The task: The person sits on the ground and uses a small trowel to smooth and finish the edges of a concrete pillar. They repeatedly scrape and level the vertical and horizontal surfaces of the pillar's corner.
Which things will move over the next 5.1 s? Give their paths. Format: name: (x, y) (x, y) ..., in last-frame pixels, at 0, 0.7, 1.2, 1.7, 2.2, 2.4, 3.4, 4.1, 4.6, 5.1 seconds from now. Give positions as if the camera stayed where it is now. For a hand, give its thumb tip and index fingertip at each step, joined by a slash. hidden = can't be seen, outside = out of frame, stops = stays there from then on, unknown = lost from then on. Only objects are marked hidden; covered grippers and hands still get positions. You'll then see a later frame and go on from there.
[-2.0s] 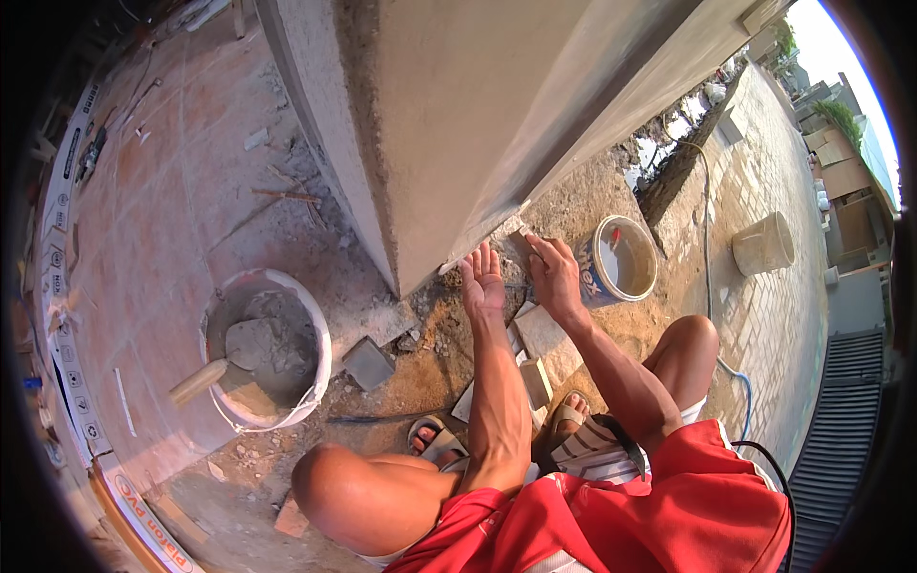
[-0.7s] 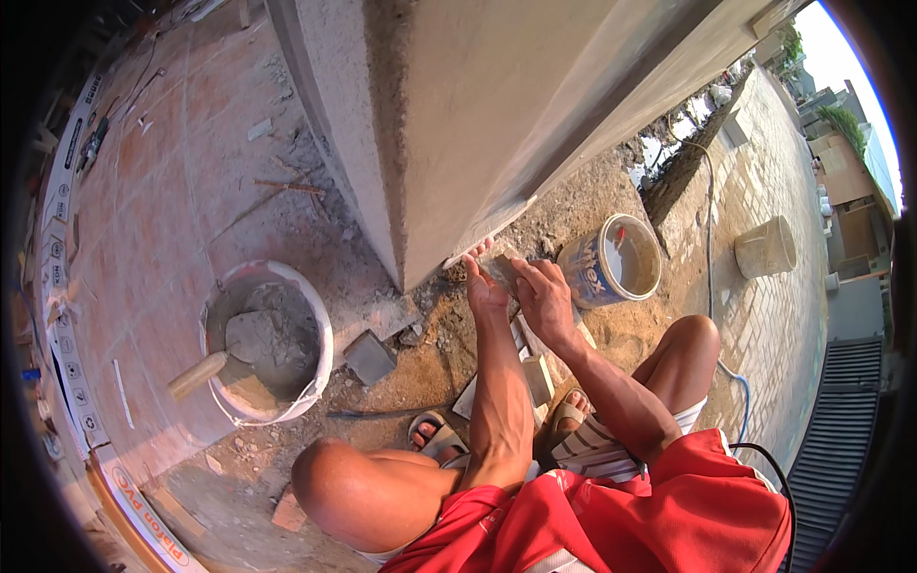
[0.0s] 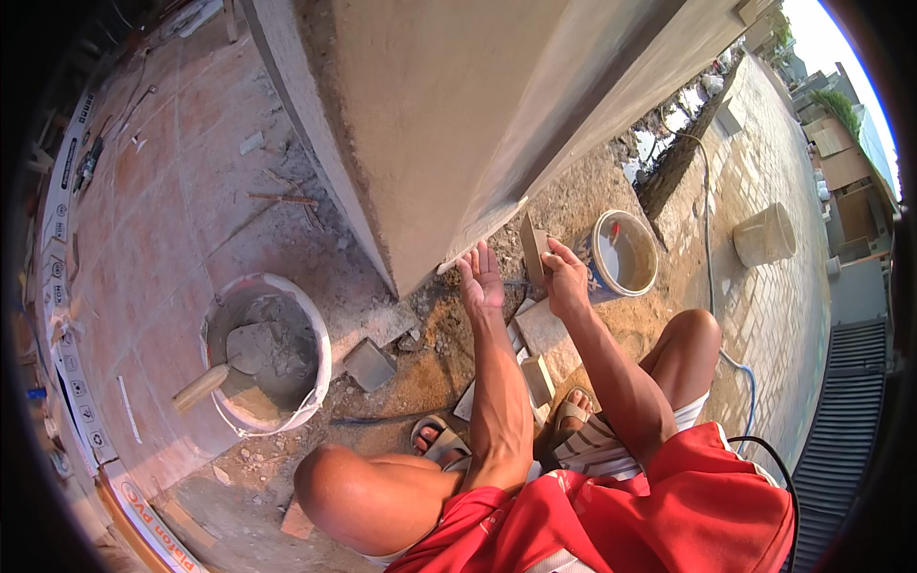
small rectangular finishing trowel: (533, 251) (512, 260) (477, 258) (497, 277) (491, 245) (508, 266) (473, 261) (470, 259) (518, 239) (512, 224)
pale pink tile piece: (480, 236) (483, 237) (500, 221) (486, 234) (472, 245) (484, 236) (494, 226) (494, 217) (482, 237) (474, 242)
right hand: (544, 254)/(544, 239) (517, 272)/(519, 241) (490, 274)/(491, 244) (520, 297)/(511, 266) (514, 263)/(503, 236) (527, 278)/(516, 250) (492, 277)/(478, 249) (500, 278)/(487, 250) (535, 251)/(529, 225) (536, 241)/(529, 216)

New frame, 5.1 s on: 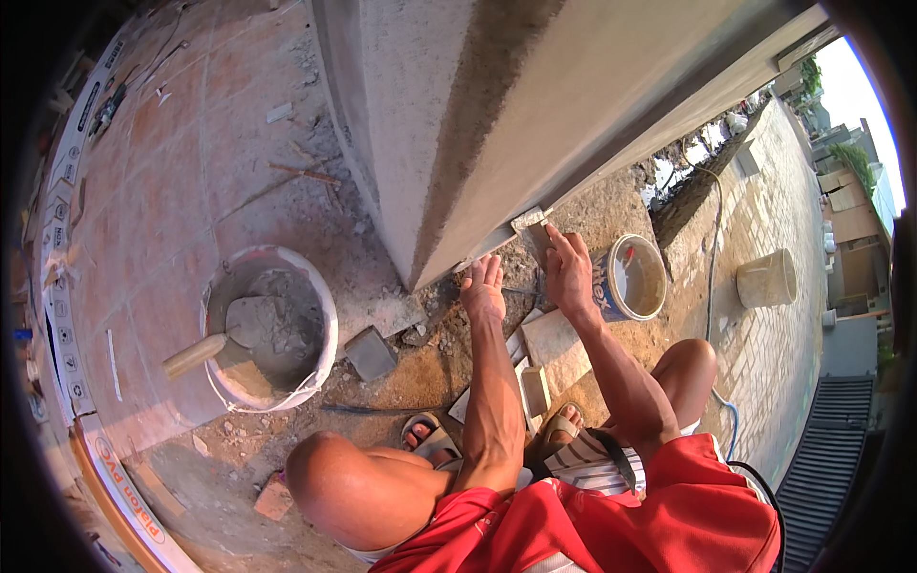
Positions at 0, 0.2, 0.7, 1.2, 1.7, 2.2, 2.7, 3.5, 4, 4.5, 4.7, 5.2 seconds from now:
small rectangular finishing trowel: (533, 233) (523, 240) (522, 281) (488, 262) (499, 254) (526, 241) (538, 240) (501, 256) (494, 261) (504, 249) (518, 241) (537, 256)
pale pink tile piece: (490, 245) (485, 248) (500, 242) (511, 228) (517, 229) (483, 248) (488, 250) (520, 229) (518, 227) (495, 239) (484, 248) (500, 239)
right hand: (554, 253)/(551, 228) (545, 256)/(541, 232) (542, 292)/(534, 267) (505, 283)/(500, 254) (515, 275)/(510, 247) (544, 260)/(540, 236) (559, 261)/(555, 236) (524, 279)/(517, 253) (514, 282)/(510, 255) (520, 269)/(516, 243) (537, 261)/(535, 236) (557, 268)/(555, 246)

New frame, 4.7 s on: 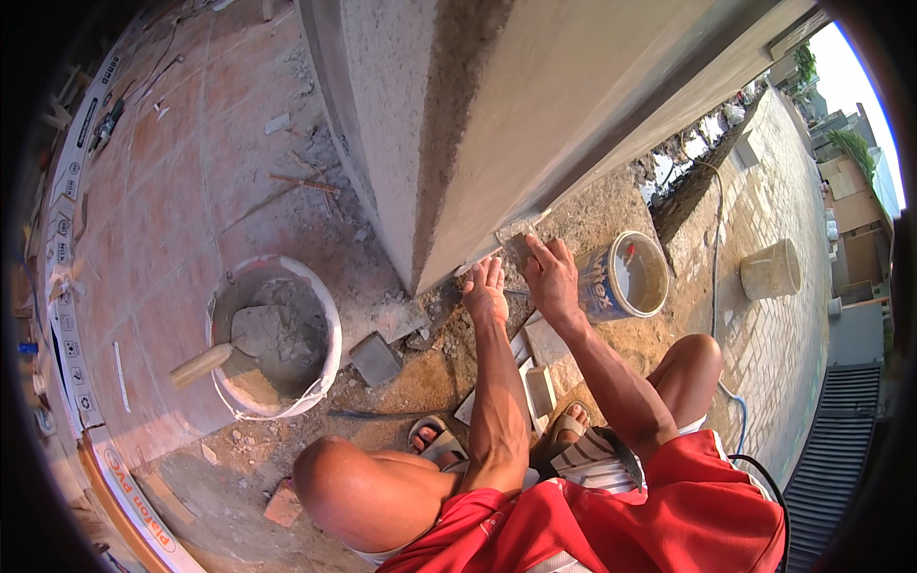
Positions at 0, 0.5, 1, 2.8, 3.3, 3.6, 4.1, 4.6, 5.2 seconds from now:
small rectangular finishing trowel: (516, 242) (535, 257) (524, 239) (625, 266) (639, 264) stops
pale pink tile piece: (483, 251) (499, 241) (487, 247) (468, 238) stops
left hand: (473, 263)/(477, 261) (473, 262)/(476, 258) (473, 262)/(475, 253) (443, 255)/(447, 255) stops
right hand: (536, 261)/(532, 237) (556, 267)/(552, 246) (546, 252)/(539, 231) (636, 286)/(645, 260) (649, 285)/(658, 259) stops

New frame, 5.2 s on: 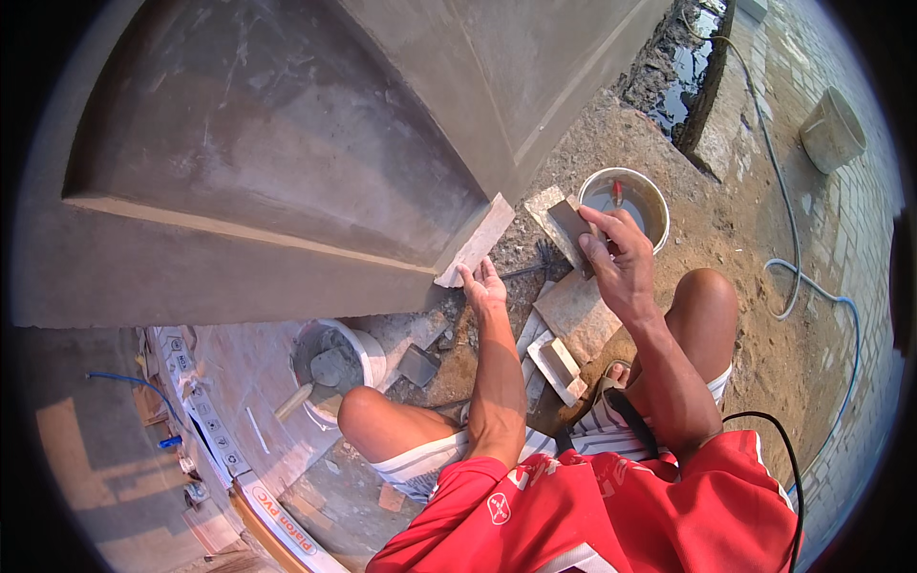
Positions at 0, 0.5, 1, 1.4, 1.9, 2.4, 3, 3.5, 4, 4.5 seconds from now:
small rectangular finishing trowel: (562, 225) (564, 225) (562, 225) (560, 226) (559, 226) (558, 226) (557, 226) (563, 222) (593, 201) (533, 277)
pale pink tile piece: (476, 239) (480, 240) (481, 240) (478, 240) (479, 240) (481, 241) (480, 241) (497, 244) (529, 275) (445, 361)
left hand: (454, 265)/(466, 260) (457, 265)/(472, 265) (457, 266)/(468, 262) (457, 266)/(466, 263) (458, 266)/(467, 262) (459, 266)/(469, 262) (461, 265)/(468, 262) (478, 273)/(482, 268) (504, 297)/(493, 291) (420, 396)/(402, 381)
right hand: (588, 239)/(585, 210) (588, 239)/(585, 210) (588, 240)/(584, 210) (587, 241)/(583, 210) (586, 242)/(582, 211) (586, 241)/(582, 210) (586, 241)/(582, 210) (589, 241)/(587, 210) (623, 206)/(614, 181) (553, 260)/(533, 252)

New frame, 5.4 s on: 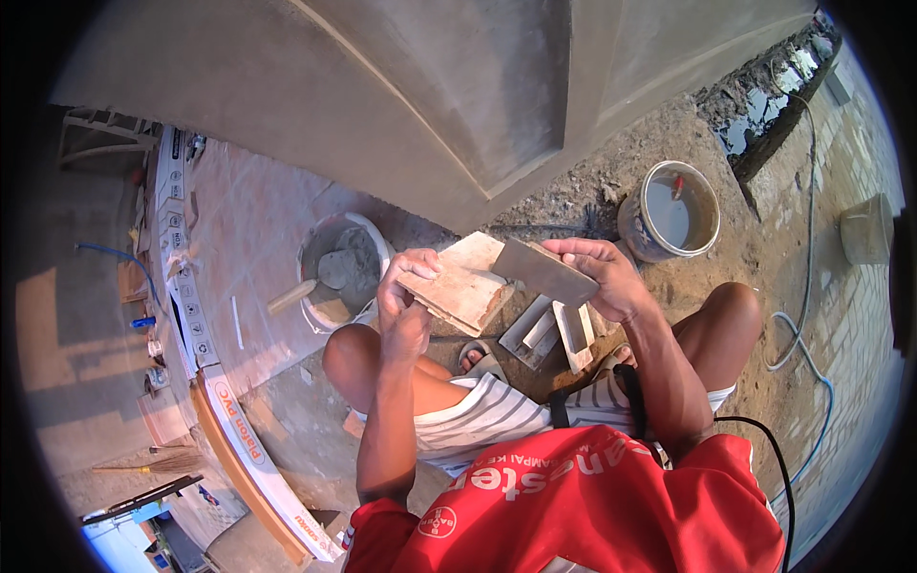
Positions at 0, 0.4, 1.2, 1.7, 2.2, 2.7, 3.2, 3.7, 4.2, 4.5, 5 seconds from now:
small rectangular finishing trowel: (545, 272) (543, 278) (547, 280) (546, 279) (552, 272) (557, 278) (586, 267) (656, 196) (647, 188) (613, 195) (578, 201)
pale pink tile piece: (458, 282) (458, 278) (461, 277) (462, 275) (465, 269) (469, 271) (481, 269) (497, 276) (503, 288) (515, 278) (531, 274)
left hand: (440, 300)/(425, 279) (450, 289)/(435, 270) (458, 286)/(447, 265) (463, 283)/(447, 263) (459, 282)/(450, 263) (462, 285)/(450, 261) (480, 278)/(467, 259) (490, 272)/(482, 262) (473, 307)/(475, 307) (495, 304)/(498, 306) (489, 292)/(483, 271)
right hand: (565, 258)/(544, 247) (565, 265)/(541, 254) (571, 265)/(547, 255) (569, 263)/(546, 253) (574, 259)/(551, 248) (579, 259)/(554, 247) (620, 246)/(585, 233) (681, 208)/(660, 188) (672, 203)/(648, 182) (651, 201)/(622, 183) (602, 208)/(575, 188)

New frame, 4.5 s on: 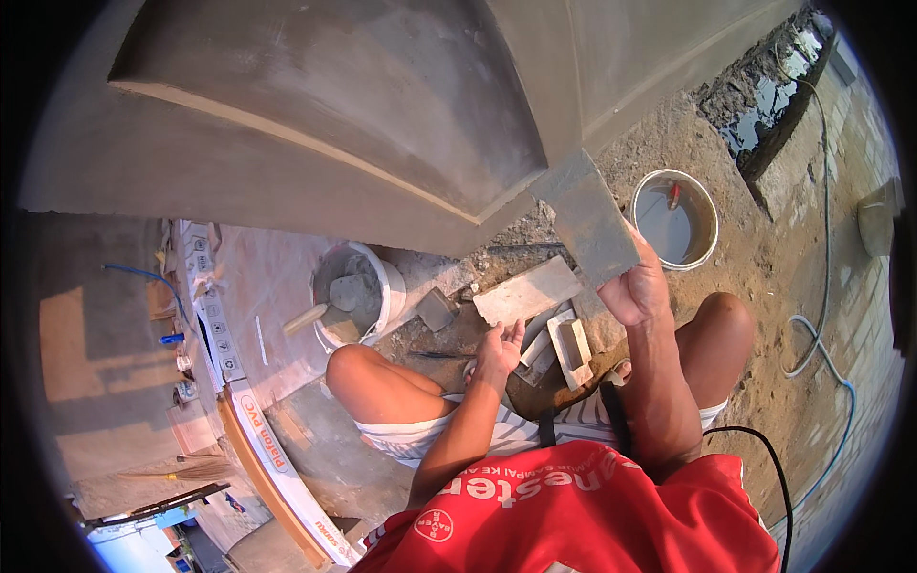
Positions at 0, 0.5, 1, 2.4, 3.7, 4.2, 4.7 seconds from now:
small rectangular finishing trowel: (587, 218) (558, 223) (522, 264) (379, 269) (492, 245) (480, 239) (478, 238)
pale pink tile piece: (527, 292) (535, 291) (548, 284) stops
left hand: (500, 320)/(505, 321) (477, 313)/(475, 292) (423, 298)/(423, 297) (289, 307)/(290, 300) (321, 252)/(319, 246) stops
right hand: (627, 221)/(598, 204) (580, 230)/(557, 210) (543, 264)/(522, 257) (390, 266)/(381, 261) (498, 253)/(504, 237) (484, 248)/(495, 234) (481, 245)/(491, 232)

